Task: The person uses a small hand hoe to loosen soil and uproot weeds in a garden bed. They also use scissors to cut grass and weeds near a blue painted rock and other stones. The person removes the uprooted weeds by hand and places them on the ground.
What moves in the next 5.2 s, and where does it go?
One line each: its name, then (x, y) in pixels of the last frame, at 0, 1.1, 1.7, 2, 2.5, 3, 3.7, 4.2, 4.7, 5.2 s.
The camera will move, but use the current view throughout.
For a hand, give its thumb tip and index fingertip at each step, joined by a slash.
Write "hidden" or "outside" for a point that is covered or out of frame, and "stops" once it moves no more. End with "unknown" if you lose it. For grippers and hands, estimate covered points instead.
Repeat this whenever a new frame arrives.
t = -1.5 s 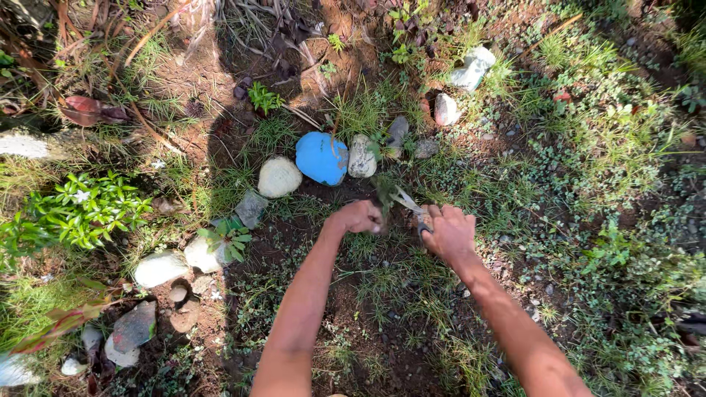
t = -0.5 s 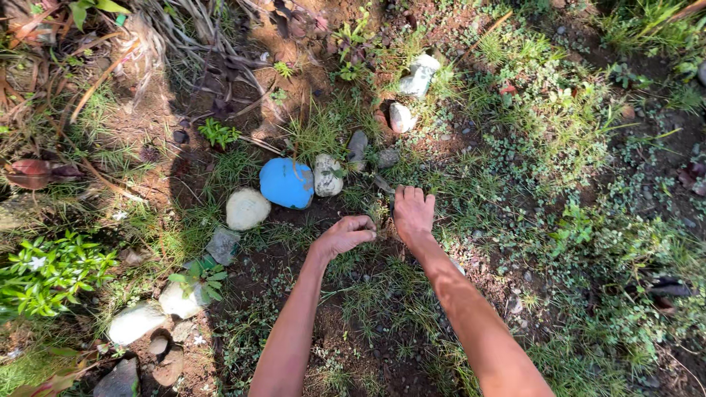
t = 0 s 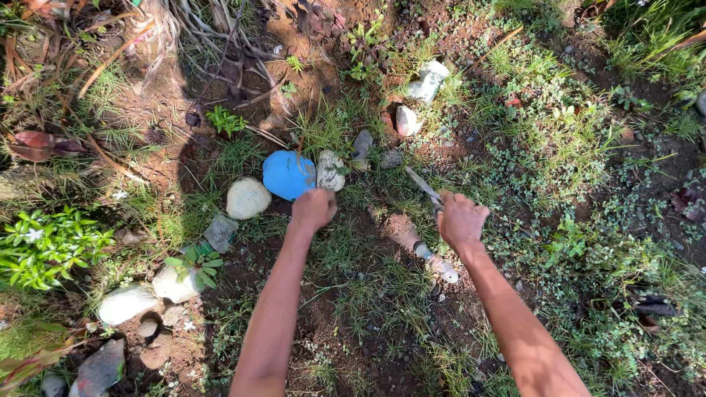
metal scissors: (428, 191) (402, 214) (399, 197) (394, 179) (393, 172) (397, 181) (387, 172) (386, 180) stops
left hand: (331, 213)/(331, 204) (341, 180)/(341, 169) (358, 181)/(353, 158) (354, 185)/(356, 170) (351, 187)/(352, 168) (361, 187)/(349, 177) (350, 178)/(338, 176) (347, 183)/(341, 183) (345, 189)/(340, 189) (300, 203)/(293, 185)
right hand: (438, 213)/(443, 196) (413, 237)/(420, 217) (404, 215)/(413, 198) (405, 203)/(412, 185) (400, 192)/(403, 176) (394, 178)/(393, 180) (379, 173)/(382, 178) (382, 181)/(385, 186) (384, 175)/(385, 177) (382, 177)/(384, 185)

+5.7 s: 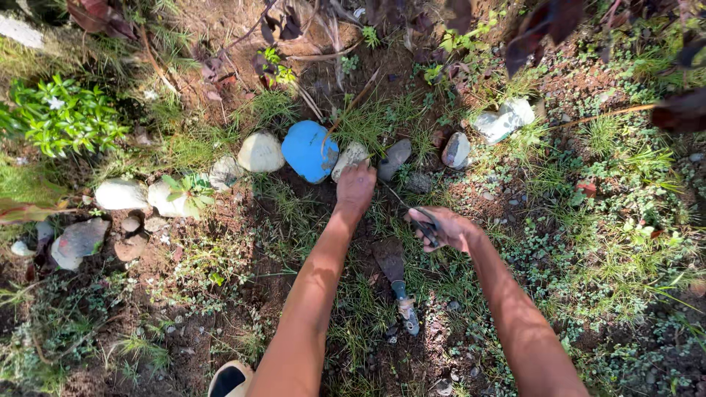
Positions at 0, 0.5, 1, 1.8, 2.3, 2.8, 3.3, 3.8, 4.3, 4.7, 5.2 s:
metal scissors: (413, 213) (389, 207) (393, 201) (389, 161) (398, 164) (401, 171) (388, 165) (391, 175) (380, 165) (373, 165) (366, 151)
large clump of long grass: (363, 125) (363, 125) (363, 125) (363, 125) (363, 125) (363, 125) (363, 125) (363, 125) (380, 123) (377, 123) (371, 118)
left hand: (367, 179)/(368, 173) (366, 178)/(363, 174) (371, 175)/(371, 168) (371, 153)/(373, 150) (370, 140)/(371, 138) (364, 173)/(371, 165) (377, 157)/(376, 158) (358, 151)/(340, 111) (368, 130)/(378, 122) (366, 122)/(373, 116) (363, 124)/(364, 112)
right hand: (412, 210)/(408, 219) (389, 204)/(381, 212) (392, 210)/(395, 205) (399, 187)/(404, 175) (409, 187)/(414, 184) (408, 201)/(423, 179) (397, 191)/(403, 183) (388, 204)/(410, 180) (370, 193)/(394, 172) (375, 183)/(385, 174) (359, 175)/(381, 156)

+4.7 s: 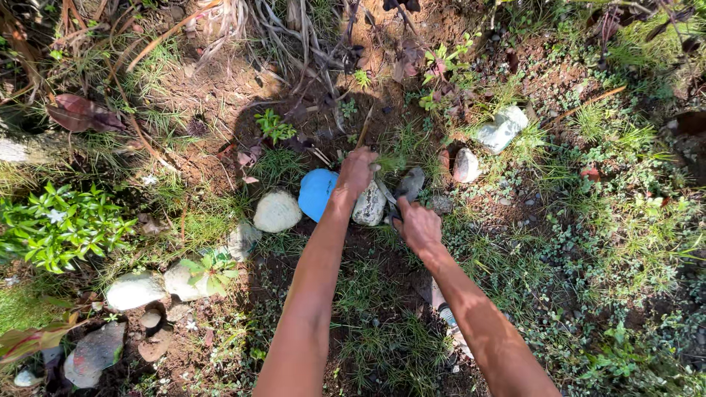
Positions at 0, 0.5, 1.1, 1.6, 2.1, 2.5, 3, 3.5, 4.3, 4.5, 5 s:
metal scissors: (390, 202) (382, 191) (377, 189) (379, 186) (368, 181) (365, 181) (368, 184) (404, 191) (392, 188) (391, 185) (362, 181)
large clump of long grass: (384, 162) (376, 159) (366, 150) (353, 148) (355, 149) (346, 141) (338, 154) (337, 287) (341, 291) stops
left hand: (371, 163)/(375, 155) (368, 165)/(366, 154) (363, 160)/(354, 148) (354, 158)/(342, 148) (358, 159)/(348, 148) (352, 151)/(347, 144) (349, 158)/(348, 152) (344, 254)/(352, 234) (375, 165)/(377, 161) (364, 162)/(365, 149) (340, 164)/(344, 157)
right hand: (397, 219)/(404, 208) (383, 216)/(398, 193) (374, 210)/(393, 190) (381, 214)/(396, 189) (369, 204)/(377, 183) (365, 207)/(380, 181) (369, 208)/(381, 186) (412, 216)/(420, 185) (401, 207)/(408, 196) (401, 210)/(409, 195) (372, 200)/(379, 185)

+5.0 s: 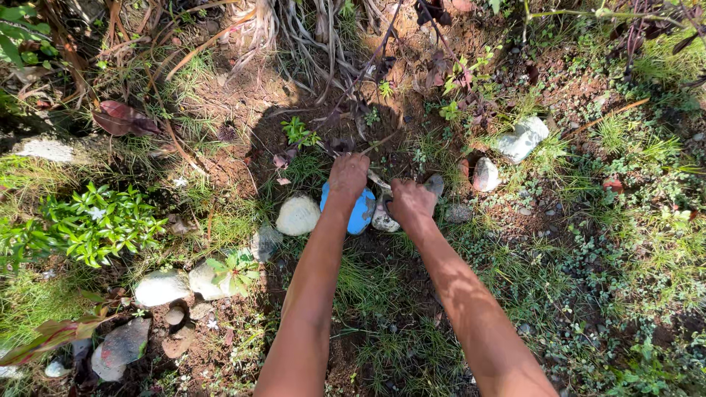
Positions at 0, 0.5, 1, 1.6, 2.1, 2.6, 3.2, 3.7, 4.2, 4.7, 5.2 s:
metal scissors: (382, 184) (433, 179) (441, 219) (437, 240) (431, 242) (415, 237) (452, 221) (494, 240) (504, 268) (534, 281) (534, 281)
small flat-bladed hand hoe: (461, 318) (461, 318) (461, 318) (461, 318) (461, 318) (461, 318) (461, 318) (461, 318) (461, 318) (461, 318) (465, 333)
left hand: (360, 166)/(364, 160) (377, 196)/(378, 185) (409, 252)/(415, 231) (358, 256)/(355, 251) (391, 246)/(402, 232) (395, 247)/(401, 235) (351, 218)/(351, 212) (450, 272)/(454, 264) (465, 262)/(457, 255) (471, 267)/(476, 269) (461, 261)/(460, 256)
right hand: (392, 203)/(399, 188) (427, 210)/(455, 191) (462, 251)/(470, 221) (468, 269)/(469, 243) (459, 270)/(457, 239) (443, 261)/(432, 231) (481, 245)/(481, 215) (513, 269)/(525, 242) (530, 300)/(535, 269) (497, 337)/(510, 340) (467, 357)/(474, 345)

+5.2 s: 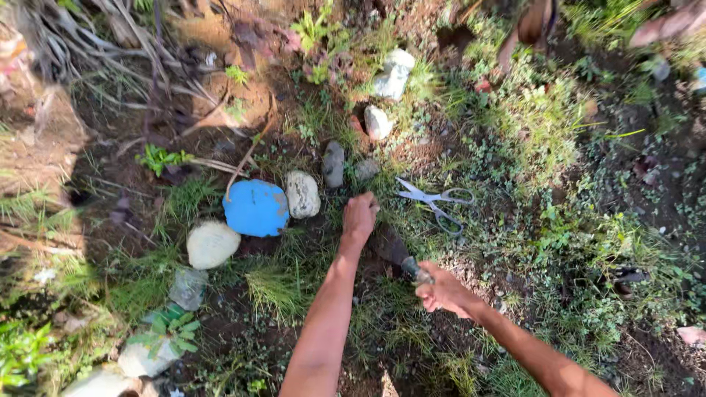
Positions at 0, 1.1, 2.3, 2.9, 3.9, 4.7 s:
small flat-bladed hand hoe: (406, 262) (451, 253) (500, 270) (457, 228) (550, 300) (565, 321)
left hand: (376, 205)/(373, 201) (395, 222)/(391, 219) (417, 217)/(408, 193) (402, 178)/(395, 184) (439, 262)/(443, 253) (470, 257)/(460, 249)
right hand: (413, 282)/(416, 269) (442, 269)/(434, 236) (477, 279)/(476, 253) (436, 236)/(437, 214) (517, 297)/(513, 288) (524, 322)/(520, 299)

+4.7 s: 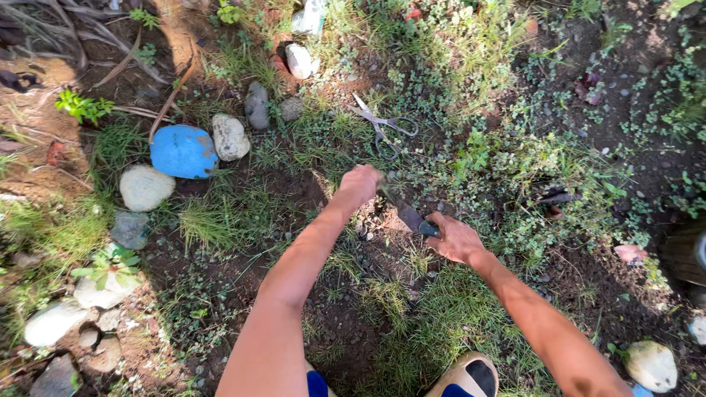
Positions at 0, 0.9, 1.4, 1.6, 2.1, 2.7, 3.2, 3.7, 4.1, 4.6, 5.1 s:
metal scissors: (377, 122) (378, 118) (381, 129) (403, 117) (419, 194) (398, 190) (395, 192) (393, 188) (397, 190) (413, 184) (409, 191)
small flat-bladed hand hoe: (420, 224) (434, 208) stops
small bunch of grass blades: hidden hidden hidden hidden (374, 161) (379, 157) (376, 155) (372, 150) (369, 140) (369, 149) (368, 157)
left hand: (383, 186)/(377, 181) (373, 163)/(369, 159) (377, 195)/(362, 183) (367, 183)/(363, 179) (364, 174)/(364, 169) (376, 173)/(371, 171) (377, 173)/(368, 169) (374, 170)/(365, 168) (374, 160)/(370, 161) (363, 189)/(359, 185) (360, 171)/(354, 170)
right hand: (431, 242)/(431, 222) (395, 148)/(395, 108) (392, 149)/(401, 108) (406, 138)/(401, 120) (444, 213)/(433, 188) (422, 209)/(420, 188) (418, 216)/(416, 191) (419, 206)/(415, 185) (419, 208)/(418, 197) (426, 206)/(430, 182) (426, 213)/(427, 187)

